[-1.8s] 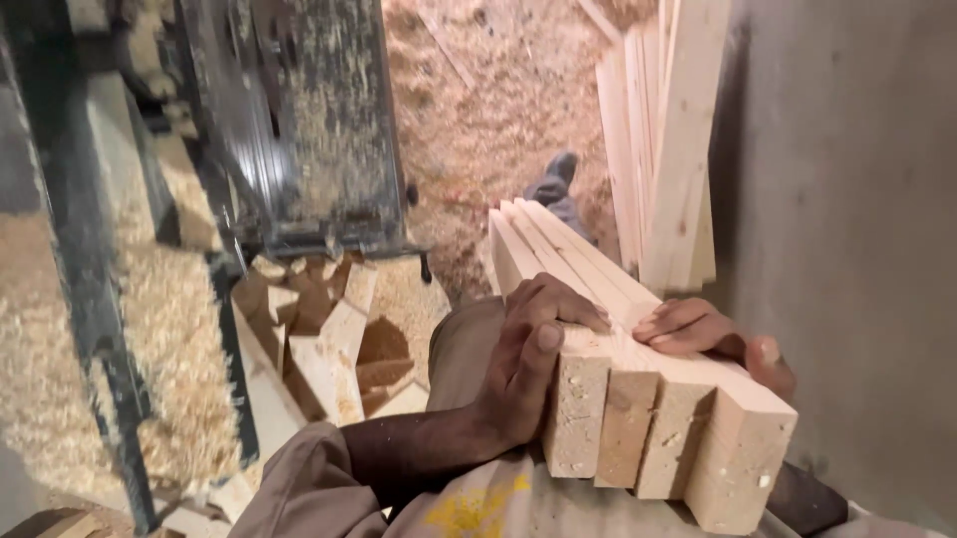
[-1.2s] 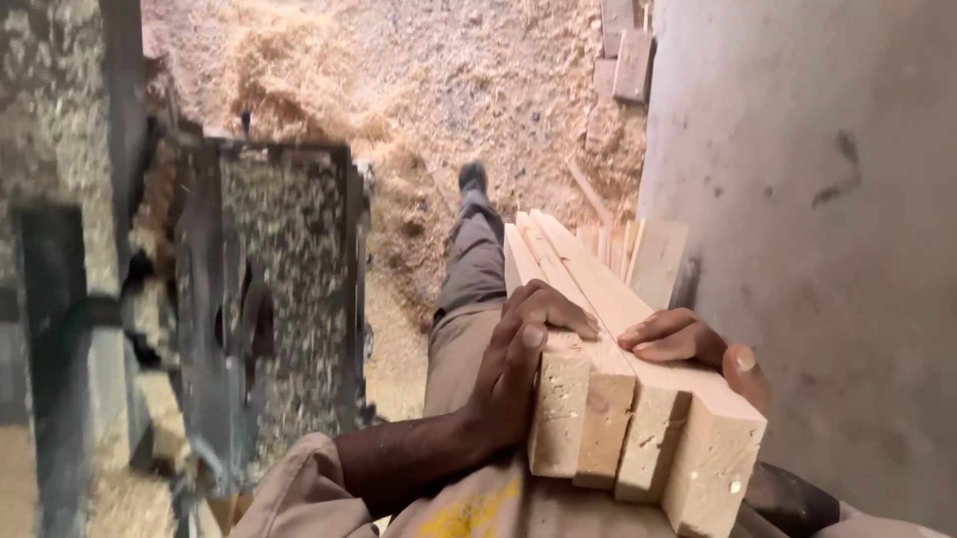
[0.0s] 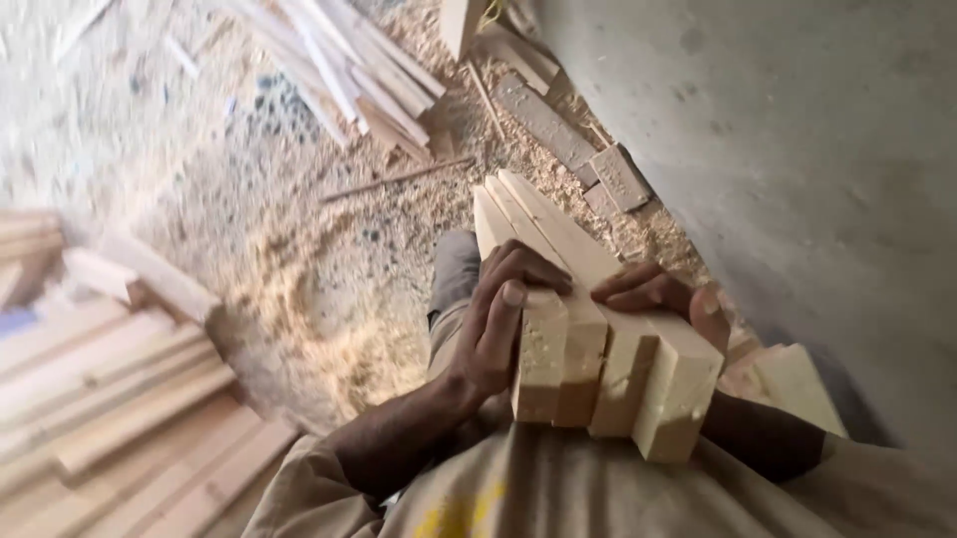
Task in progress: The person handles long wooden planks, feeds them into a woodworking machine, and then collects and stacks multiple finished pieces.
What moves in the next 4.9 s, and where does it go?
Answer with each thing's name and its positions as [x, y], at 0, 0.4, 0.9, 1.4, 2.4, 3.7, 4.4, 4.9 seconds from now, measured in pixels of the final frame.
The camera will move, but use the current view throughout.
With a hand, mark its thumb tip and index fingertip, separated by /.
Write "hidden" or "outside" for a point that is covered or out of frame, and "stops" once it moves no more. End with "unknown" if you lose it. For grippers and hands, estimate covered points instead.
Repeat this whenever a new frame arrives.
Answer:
bundle of four wooden planks: [576, 306] [561, 194] [649, 73] [616, 38] hidden hidden hidden hidden
left hand: [513, 279]/[557, 280] [540, 64]/[564, 110] outside [532, 130]/[544, 121] [748, 413]/[738, 397] outside outside outside
right hand: [672, 310]/[614, 305] [662, 176]/[611, 160] [708, 99]/[719, 109] [548, 371]/[538, 365] [641, 525]/[630, 506] outside outside outside

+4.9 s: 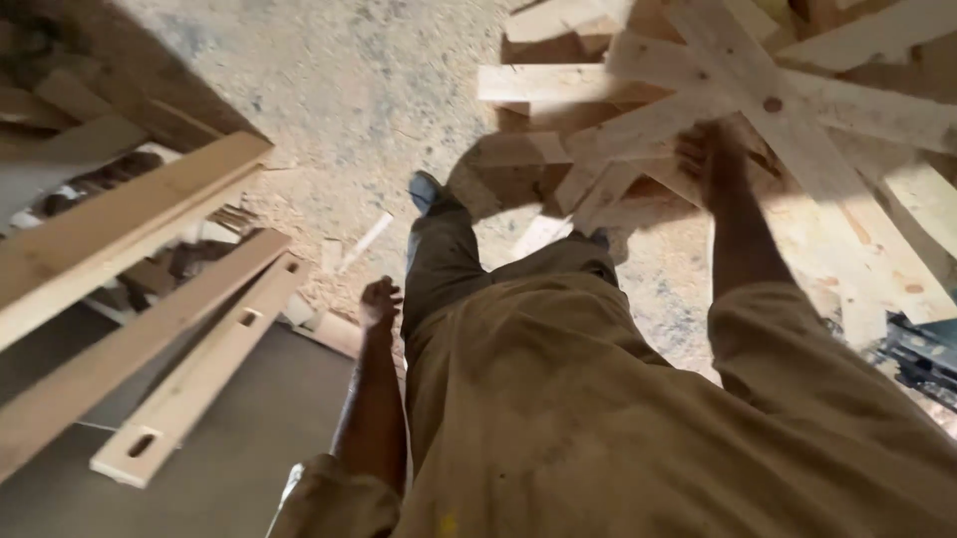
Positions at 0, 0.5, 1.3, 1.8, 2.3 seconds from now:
long flat wooden plank with knots: [800, 149] [746, 171] [746, 171] hidden hidden
left hand: [393, 276]/[396, 278] [272, 178]/[279, 188] outside outside outside
right hand: [706, 123]/[692, 128] [539, 118]/[538, 126] outside outside outside

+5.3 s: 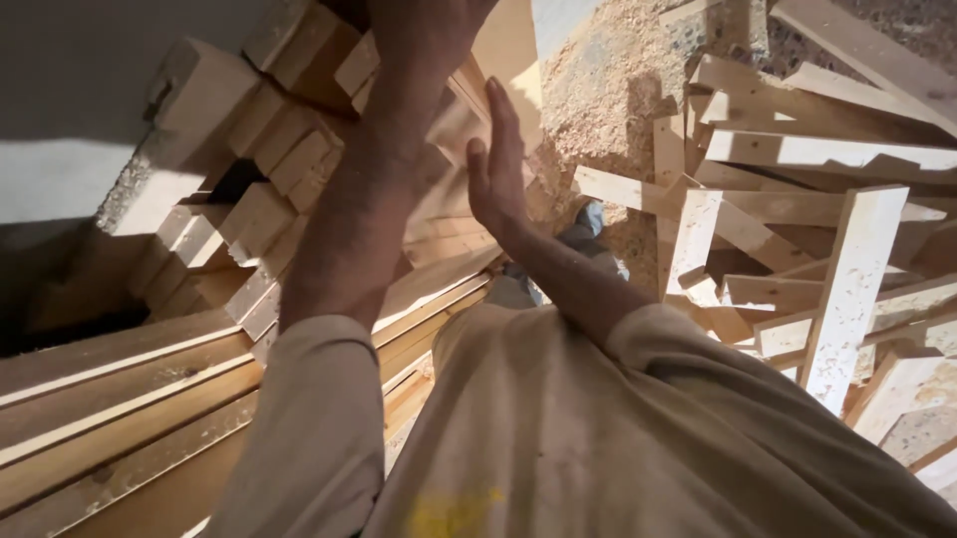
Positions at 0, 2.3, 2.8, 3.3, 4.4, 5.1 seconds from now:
bundle of four wooden planks: [505, 67] hidden [530, 86] [550, 63] [693, 179] outside

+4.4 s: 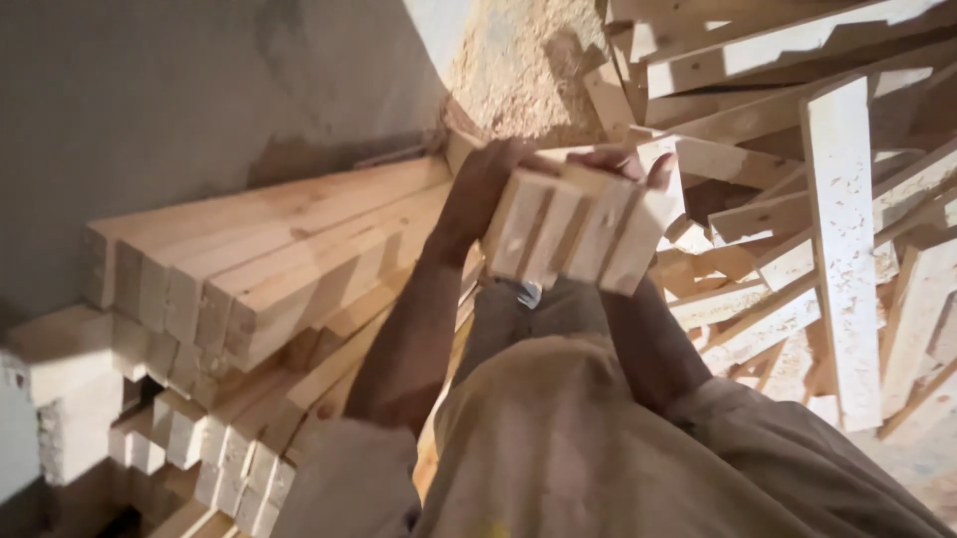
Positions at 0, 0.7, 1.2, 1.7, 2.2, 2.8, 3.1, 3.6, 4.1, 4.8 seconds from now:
bundle of four wooden planks: [576, 224] outside outside outside outside outside outside outside outside hidden
left hand: [524, 148]/[546, 168] outside outside outside outside outside outside outside outside unknown
right hand: [664, 156]/[586, 161] outside outside outside outside outside outside outside outside unknown

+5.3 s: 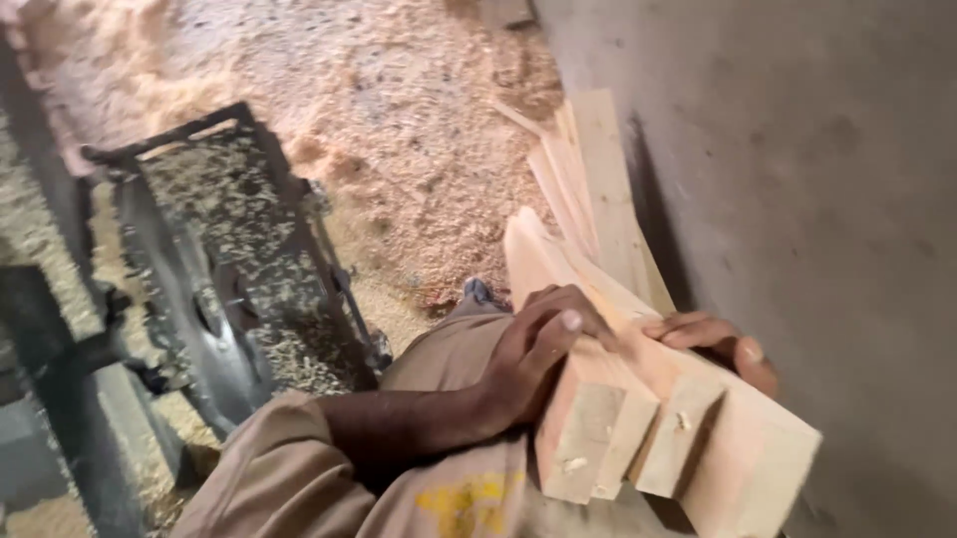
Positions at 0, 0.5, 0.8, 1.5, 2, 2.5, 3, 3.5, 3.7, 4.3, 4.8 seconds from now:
bundle of four wooden planks: [628, 366] [592, 96] outside outside outside outside outside outside outside outside outside
left hand: [573, 318]/[603, 349] [520, 66]/[566, 94] outside outside outside outside outside outside outside outside outside
right hand: [743, 361]/[691, 345] [694, 31]/[638, 83] outside outside outside outside outside outside outside outside outside

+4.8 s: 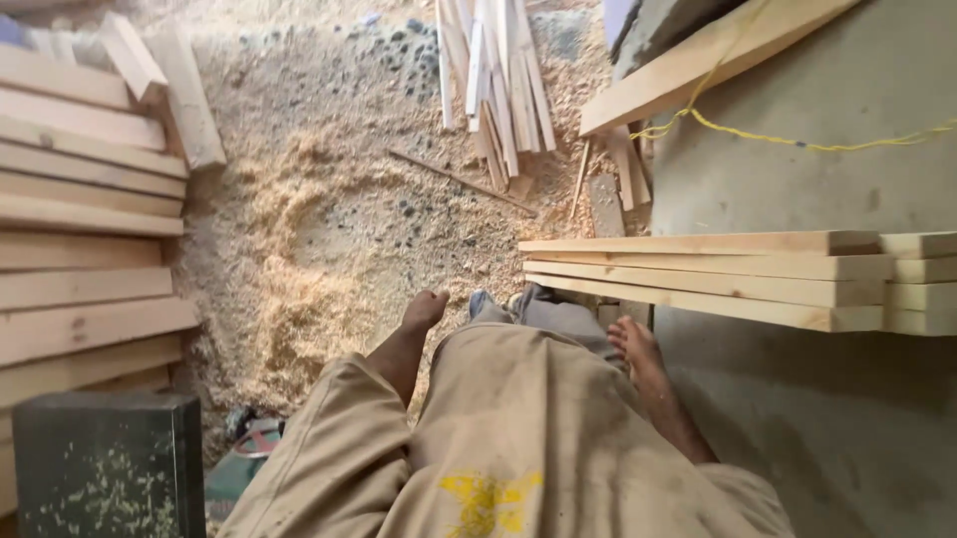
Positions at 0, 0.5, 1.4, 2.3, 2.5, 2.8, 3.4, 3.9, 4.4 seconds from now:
left hand: [451, 288]/[439, 299] [452, 354]/[452, 362] [539, 502]/[551, 503] outside outside outside outside outside outside
right hand: [622, 313]/[613, 317] [591, 296]/[592, 308] [593, 317]/[602, 318] [497, 508]/[500, 491] [476, 537]/[485, 520] outside outside outside outside

